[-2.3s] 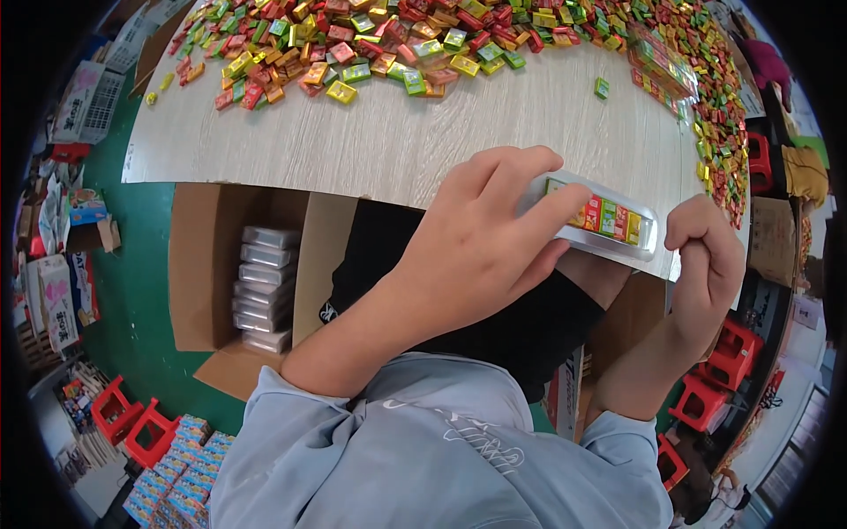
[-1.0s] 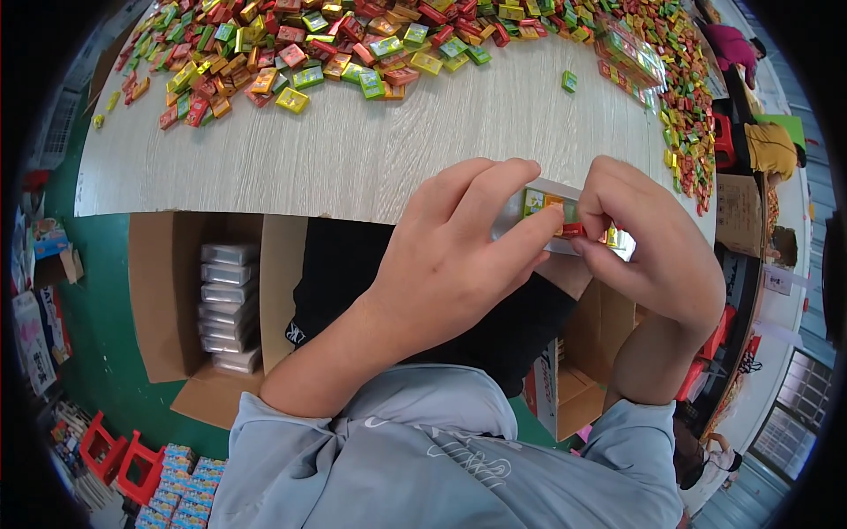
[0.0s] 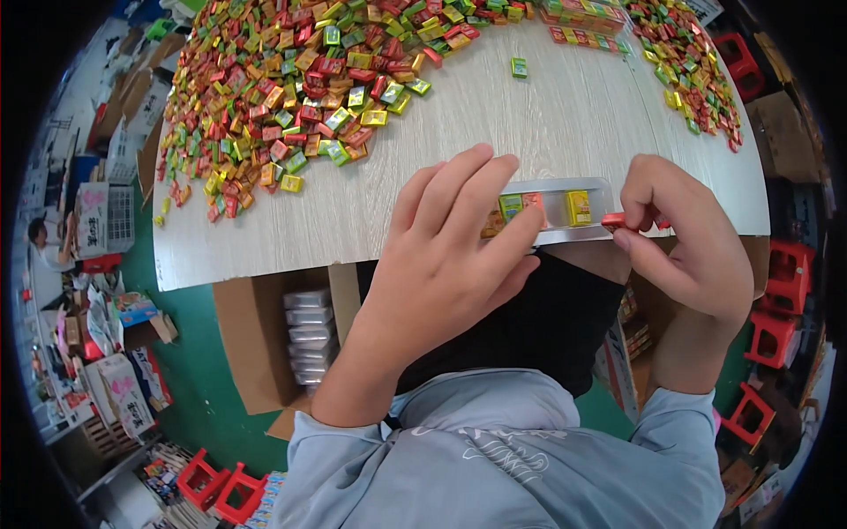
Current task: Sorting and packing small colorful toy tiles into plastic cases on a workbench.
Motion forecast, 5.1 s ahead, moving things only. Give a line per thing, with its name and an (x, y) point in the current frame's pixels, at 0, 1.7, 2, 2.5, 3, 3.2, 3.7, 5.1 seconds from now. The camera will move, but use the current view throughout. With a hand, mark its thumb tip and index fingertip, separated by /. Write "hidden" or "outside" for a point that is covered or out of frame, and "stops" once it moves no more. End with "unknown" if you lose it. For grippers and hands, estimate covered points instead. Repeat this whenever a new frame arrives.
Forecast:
clear plastic tile case: (545, 212) (538, 214) (537, 210) (534, 210) (537, 212) (540, 207) (522, 207) (520, 210)
red toy tile: (614, 221) (591, 204) (594, 202) (590, 202) (586, 206) (586, 203) hidden hidden
right hand: (624, 241)/(641, 222) (589, 227)/(601, 207) (593, 230)/(593, 200) (591, 225)/(587, 189) (569, 254)/(582, 195) (574, 247)/(586, 186) (532, 231)/(533, 176) (547, 263)/(587, 232)

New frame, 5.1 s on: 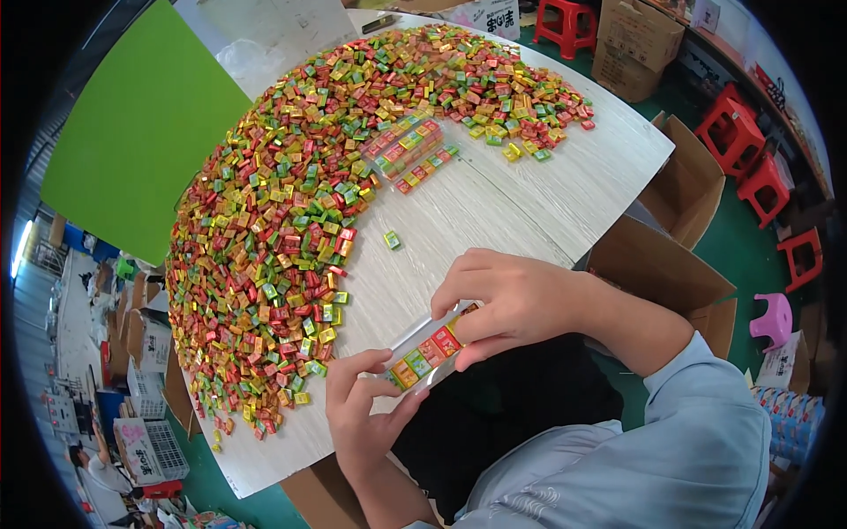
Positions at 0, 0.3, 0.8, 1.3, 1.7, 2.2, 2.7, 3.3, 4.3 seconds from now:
clear plastic tile case: (429, 353) (429, 355) (402, 310) (426, 177) (440, 159) (427, 169) stops
green toy tile: (392, 239) (392, 239) (392, 239) (392, 239) (392, 239) (382, 246) (380, 263) (393, 248) (403, 285)
orange toy tile: hidden hidden hidden hidden hidden hidden (378, 268) (386, 266) (395, 282)
left hand: (421, 387)/(390, 391) (411, 394)/(387, 397) (385, 354)/(366, 342) (332, 294)/(316, 271) (359, 312)/(347, 304) (372, 313)/(361, 305) (367, 315)/(355, 307) (352, 304)/(341, 292) (356, 305)/(356, 289)
right hand: (465, 373)/(481, 334) (477, 362)/(473, 342) (455, 310)/(445, 299) (466, 173)/(462, 162) (476, 157)/(464, 146) (401, 246)/(375, 240) (400, 257)/(363, 261) (412, 244)/(381, 250) (417, 292)/(383, 285)

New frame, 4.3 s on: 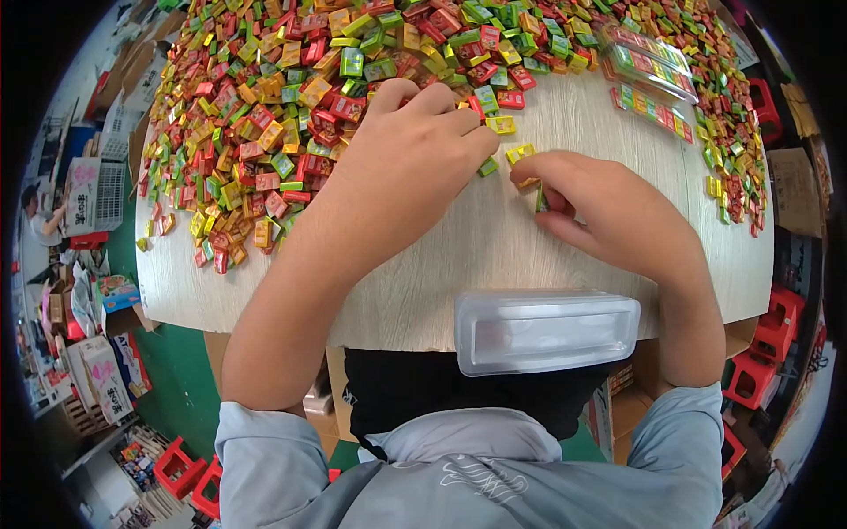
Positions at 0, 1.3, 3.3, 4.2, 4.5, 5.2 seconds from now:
green toy tile: (541, 198) (551, 180) stops
yellow toy tile: (520, 153) (515, 173) (514, 182) stops
green toy tile: (487, 167) (486, 173) (494, 183) (494, 183) (494, 183) (498, 192)
yellow toy tile: (500, 126) (500, 126) (531, 130) (570, 185) stops
red toy tile: (511, 99) (511, 99) (537, 116) (587, 183) (577, 182) (581, 178)
left hand: (456, 167)/(475, 148) (472, 180)/(479, 155) (447, 175)/(466, 154) (450, 184)/(449, 172) (469, 180)/(476, 162) (482, 207)/(494, 166)
right hand: (545, 218)/(516, 175) (539, 192)/(509, 155) (560, 140)/(539, 124) (591, 195)/(579, 186) (582, 196)/(571, 182) (570, 202)/(559, 160)

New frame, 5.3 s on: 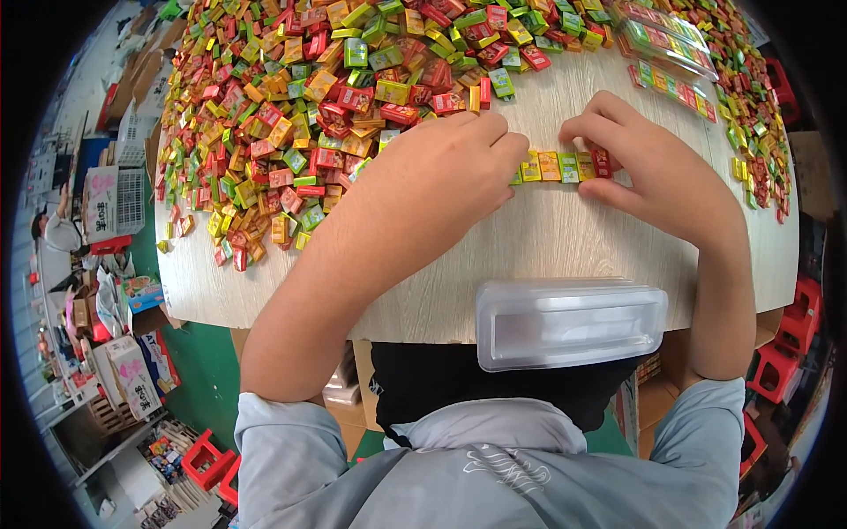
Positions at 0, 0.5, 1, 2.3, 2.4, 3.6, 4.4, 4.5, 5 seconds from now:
clear plastic tile case: (573, 325) (573, 325) (573, 325) (575, 293) stops
green toy tile: (568, 167) (569, 162) (558, 154) (596, 299) (598, 302) (607, 305) (610, 308) stops
orange toy tile: (549, 165) (550, 163) (537, 155) (572, 293) (574, 295) (583, 291) (587, 299) stops
yellow toy tile: (531, 167) (532, 166) (522, 161) (553, 306) (555, 308) (565, 311) (570, 318) stops
green toy tile: (516, 177) hidden hidden (520, 278) (522, 278) (530, 278) (536, 286) stops
green toy tile: hidden hidden hidden hidden hidden (505, 274) (512, 285) (511, 286) (507, 292)
yellow toy tile: (585, 165) (584, 160) hidden (608, 282) (612, 285) (620, 285) stops
red toy tile: (602, 163) (603, 161) hidden (632, 284) (635, 290) hidden hidden hidden (639, 302)
left hand: (503, 195)/(514, 152) (514, 190)/(513, 154) (523, 175)/(518, 144) (514, 337)/(516, 285) (515, 340)/(517, 280) (494, 279)/(493, 250) (514, 296)/(502, 281) (493, 293)/(497, 279) (499, 317)/(511, 279)
right hand: (592, 189)/(573, 145) (584, 189)/(572, 150) (553, 179)/(543, 142) (602, 333)/(619, 305) (604, 337)/(619, 314) (598, 315)/(609, 266) (596, 316)/(604, 272) (593, 319)/(601, 275) (596, 323)/(602, 286)

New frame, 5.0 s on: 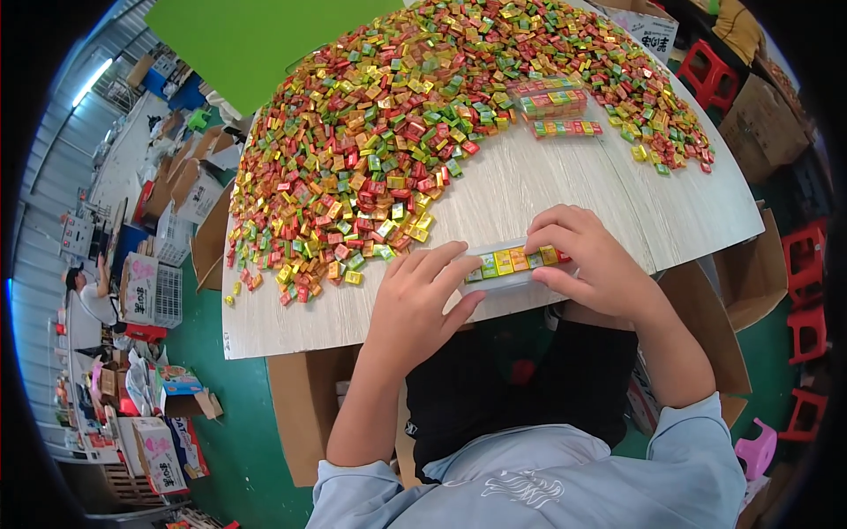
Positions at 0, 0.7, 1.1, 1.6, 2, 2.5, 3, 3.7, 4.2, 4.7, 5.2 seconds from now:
clear plastic tile case: (513, 262) (521, 261) (530, 251) (569, 130) (567, 125) (569, 128) (564, 128) (563, 125) (559, 125) (547, 124) (556, 122)
green toy tile: (535, 259) (546, 248) (552, 242) hidden hidden hidden hidden hidden hidden hidden hidden
orange toy tile: (519, 259) (529, 257) (537, 248) hidden hidden hidden hidden hidden hidden hidden hidden
yellow toy tile: (503, 262) (512, 260) (521, 252) hidden hidden hidden hidden hidden hidden hidden hidden
green toy tile: (488, 266) (497, 264) (505, 255) hidden hidden hidden hidden hidden hidden hidden hidden
green toy tile: (474, 272) (482, 268) (489, 259) hidden hidden hidden hidden hidden hidden hidden hidden
yellow toy tile: (549, 255) (563, 250) (571, 247) hidden hidden hidden hidden hidden hidden hidden hidden
left hand: (476, 296)/(473, 262) (489, 295)/(477, 253) (491, 293)/(468, 242) (420, 326)/(398, 289) (426, 326)/(417, 300) (423, 328)/(412, 303) (421, 332)/(411, 308) unknown
right hand: (540, 280)/(533, 253) (548, 269)/(545, 249) (561, 266)/(561, 241) (604, 133)/(607, 126) (592, 133)/(592, 124) (597, 143)/(591, 128) (605, 140)/(585, 128) (599, 130)/(586, 117) (598, 135)/(587, 121) (562, 142)/(553, 132) (470, 194)/(447, 189)

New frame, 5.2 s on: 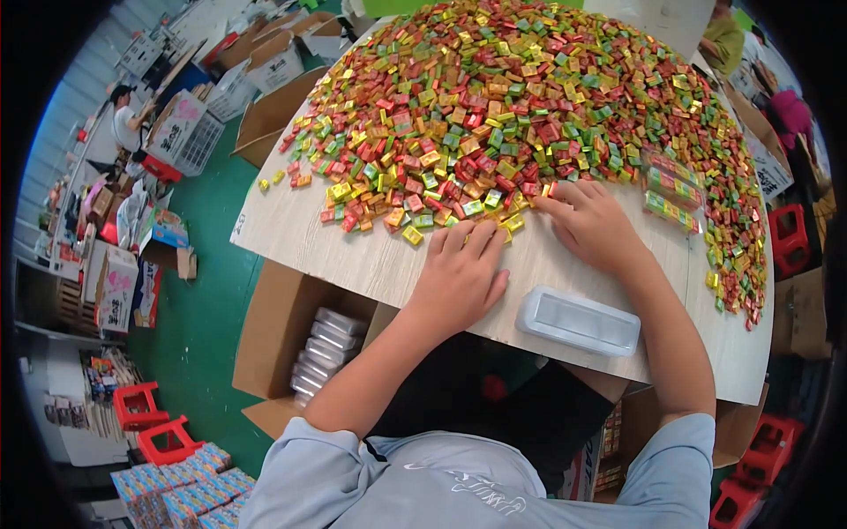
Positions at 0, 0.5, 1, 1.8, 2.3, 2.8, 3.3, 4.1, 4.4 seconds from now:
yellow toy tile: (506, 235) (512, 250) (514, 252) (528, 248) (528, 258) stops
orange toy tile: (537, 201) (530, 256) hidden hidden (544, 256) stops
green toy tile: hidden hidden hidden hidden hidden (452, 250) (472, 265) (506, 252) (506, 252)
red toy tile: hidden hidden hidden hidden hidden (528, 198) (563, 237) (554, 258) (555, 260)
left hand: (502, 276)/(499, 231) (497, 285)/(508, 249) (493, 283)/(508, 254) (478, 256)/(481, 229) (508, 292)/(517, 251) (457, 268)/(454, 230) (466, 294)/(470, 266) (495, 289)/(505, 251) (476, 265)/(473, 234)
right hand: (558, 221)/(542, 205) (541, 270)/(540, 259) (523, 270)/(526, 251) (536, 259)/(538, 246) (538, 269)/(539, 255) (542, 226)/(537, 201) (569, 233)/(577, 228) (555, 246)/(556, 232) (556, 223)/(552, 196)

